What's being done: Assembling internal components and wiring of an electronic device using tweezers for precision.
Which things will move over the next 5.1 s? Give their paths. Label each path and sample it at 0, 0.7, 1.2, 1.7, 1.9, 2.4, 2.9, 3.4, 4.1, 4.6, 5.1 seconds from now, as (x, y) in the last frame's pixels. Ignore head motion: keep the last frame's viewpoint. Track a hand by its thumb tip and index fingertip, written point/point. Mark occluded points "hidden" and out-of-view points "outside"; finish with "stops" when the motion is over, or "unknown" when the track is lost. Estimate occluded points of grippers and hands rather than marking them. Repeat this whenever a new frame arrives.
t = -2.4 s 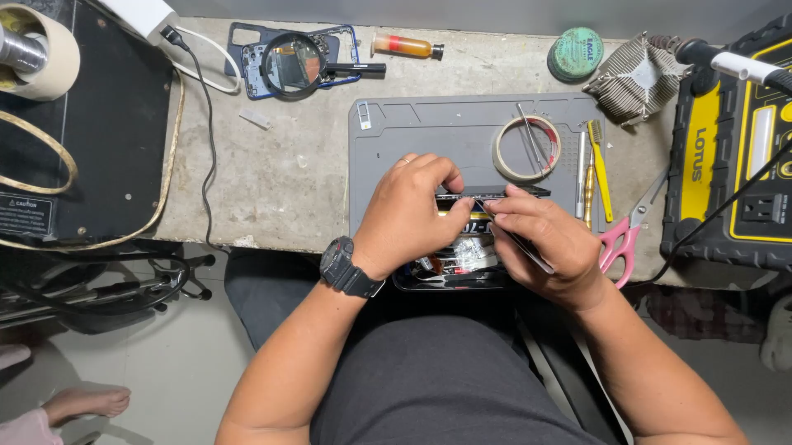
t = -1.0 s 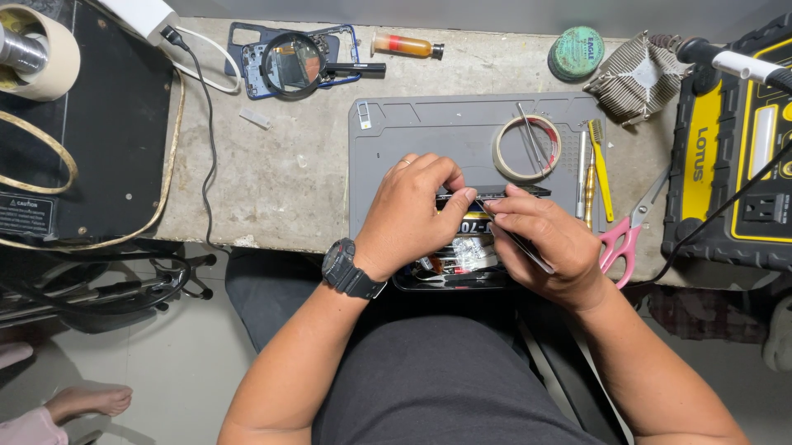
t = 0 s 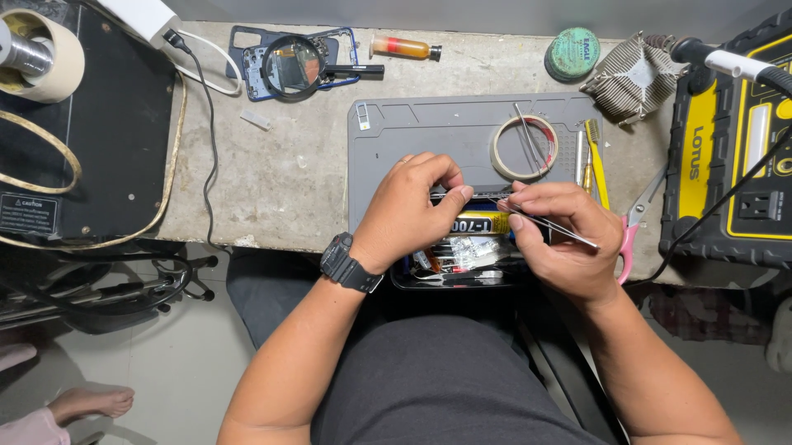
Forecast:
silver metal tweezers: (546, 222) (549, 219) (549, 218) (547, 218) (542, 220) (537, 217) (529, 206) stops
thin black phone body: (485, 195) (486, 195) (485, 195) (483, 194) (482, 194) (476, 193) (471, 186) (467, 188) stops
left hand: (463, 192)/(457, 192) (463, 191)/(460, 192) (463, 193)/(463, 194) (461, 194)/(463, 194) (459, 190)/(462, 193) (457, 187)/(463, 191) (450, 171)/(458, 174) (446, 163)/(453, 168) (423, 143)/(433, 152) (400, 136)/(416, 143) (450, 162)/(455, 166)
right hand: (507, 213)/(523, 208) (513, 210)/(528, 204) (512, 209)/(528, 203) (511, 209)/(527, 204) (506, 209)/(522, 204) (502, 207)/(516, 203) (496, 195)/(510, 193) stops

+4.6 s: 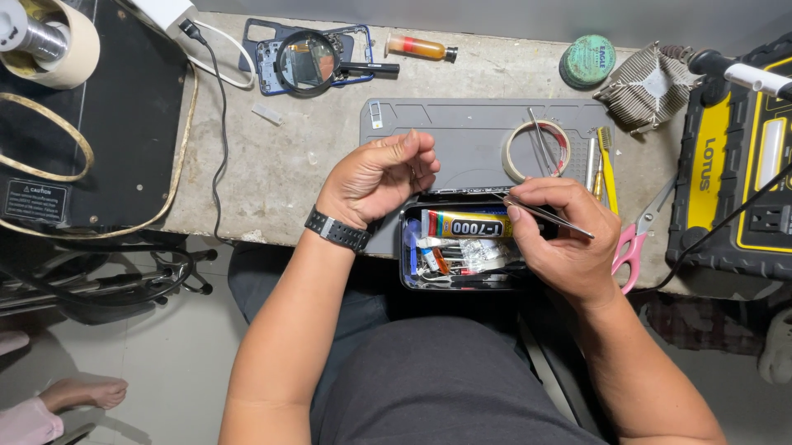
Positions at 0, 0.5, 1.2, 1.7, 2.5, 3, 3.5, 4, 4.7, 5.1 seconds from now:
left hand: (414, 136)/(430, 143) (465, 163)/(469, 167) (478, 185)/(478, 180) (483, 187)/(483, 182) (482, 186)/(484, 181) (483, 183)/(485, 179) (479, 183)/(481, 179) (477, 181)/(479, 176) (470, 166)/(469, 164) (460, 155)/(463, 157)
right hand: (510, 201)/(523, 200) (509, 200)/(524, 198) (509, 197)/(524, 197) (513, 196)/(525, 195) (514, 193)/(529, 193) (514, 194)/(528, 192) (511, 193)/(524, 192) (510, 195)/(522, 194) (512, 196)/(528, 188) (515, 191)/(533, 185)

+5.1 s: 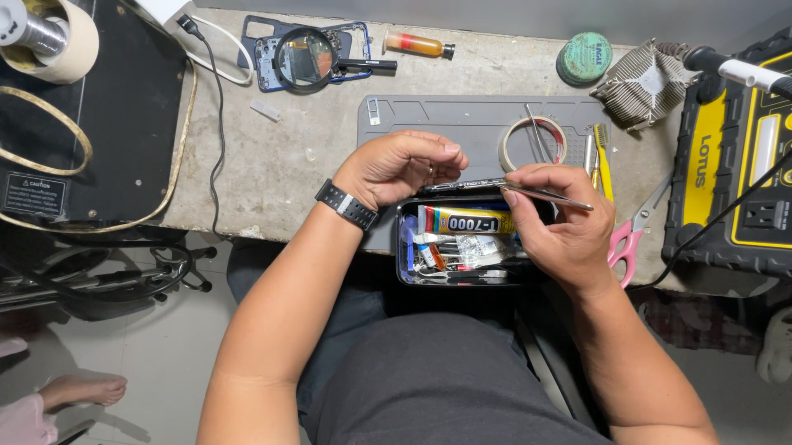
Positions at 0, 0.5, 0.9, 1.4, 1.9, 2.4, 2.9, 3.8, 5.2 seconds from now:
silver metal tweezers: (540, 194) (531, 185) (532, 163) (495, 121) (492, 120) (492, 120) (512, 125) (527, 251) (510, 242)
thin black phone body: (476, 187) (475, 193) (475, 193) (475, 193) (475, 193) (475, 193) (475, 193) (499, 189) (501, 190)
left hand: (458, 150)/(462, 153) (451, 149)/(453, 158) (444, 146)/(445, 157) (435, 143)/(436, 153) (435, 145)/(453, 146) (434, 145)/(452, 145) (437, 140)/(439, 153) (470, 216)/(477, 184) (474, 188)/(478, 191)
right hand: (513, 186)/(530, 180) (503, 180)/(516, 176) (492, 162)/(507, 157) (466, 133)/(474, 117) (466, 134)/(473, 117) (466, 134)/(474, 118) (480, 138)/(489, 123) (506, 225)/(507, 231) (490, 226)/(494, 230)

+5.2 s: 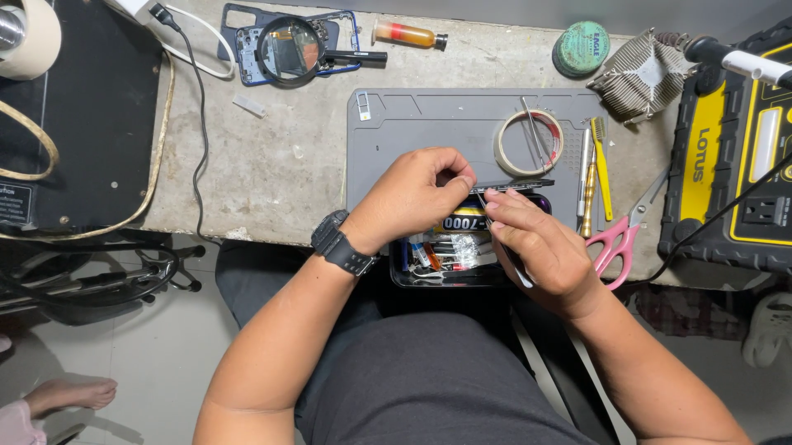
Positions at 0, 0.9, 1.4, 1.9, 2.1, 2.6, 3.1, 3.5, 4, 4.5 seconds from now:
silver metal tweezers: (504, 241) (504, 240) (505, 241) (506, 240) (510, 238) (546, 204) (540, 197) stops
right hand: (483, 225)/(488, 229) (484, 224)/(486, 229) (483, 223)/(488, 229) (483, 224)/(489, 229) (487, 222)/(494, 228) (514, 196)/(535, 196) (508, 189)/(532, 189) (509, 187)/(530, 188) stops

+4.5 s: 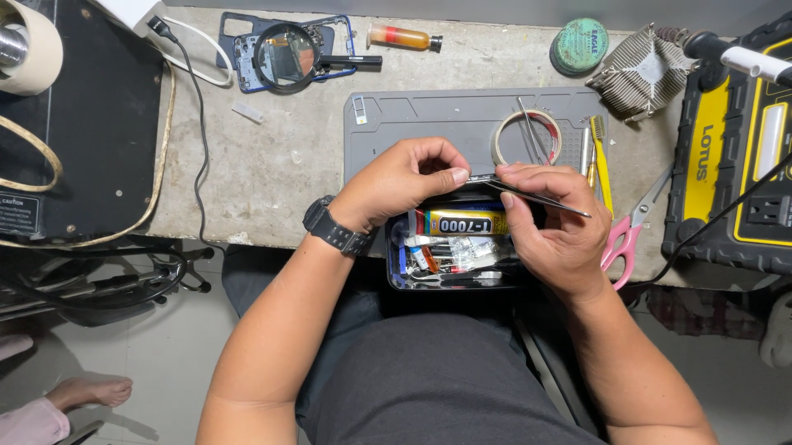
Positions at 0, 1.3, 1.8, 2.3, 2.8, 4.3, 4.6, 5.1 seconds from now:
silver metal tweezers: (536, 198) (537, 197) (537, 192) (527, 188) (517, 190) stops
left hand: (466, 178)/(469, 175) (451, 155)/(458, 143) (457, 192)/(461, 176) (458, 198)/(460, 187) (458, 198)/(457, 187) (463, 200)/(459, 189) (462, 202)/(459, 190) (462, 195)/(460, 190)

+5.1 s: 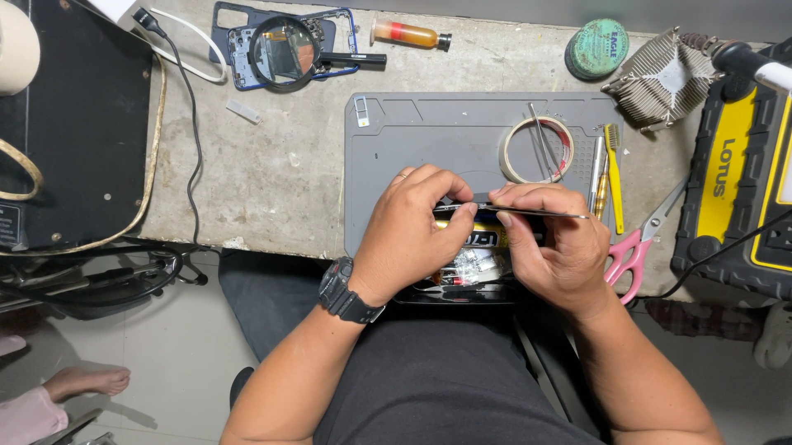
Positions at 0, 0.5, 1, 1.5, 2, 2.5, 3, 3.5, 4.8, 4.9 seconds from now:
silver metal tweezers: (530, 211) (539, 210) (573, 197) (607, 179) (640, 176) (609, 143) (581, 158) hidden (593, 160) (593, 160)
thin steel tweezers: (542, 138) (542, 138) (542, 138) (542, 138) (542, 138) (542, 138) (542, 138) (548, 145) (554, 214) (542, 212)
right hand: (501, 210)/(518, 207) (507, 208)/(523, 204) (535, 199)/(558, 192) (578, 185)/(605, 172) (614, 178)/(642, 164) (583, 171)/(591, 165) (590, 178)/(585, 173) (559, 168)/(563, 159) (528, 217)/(549, 209) (516, 215)/(538, 209)

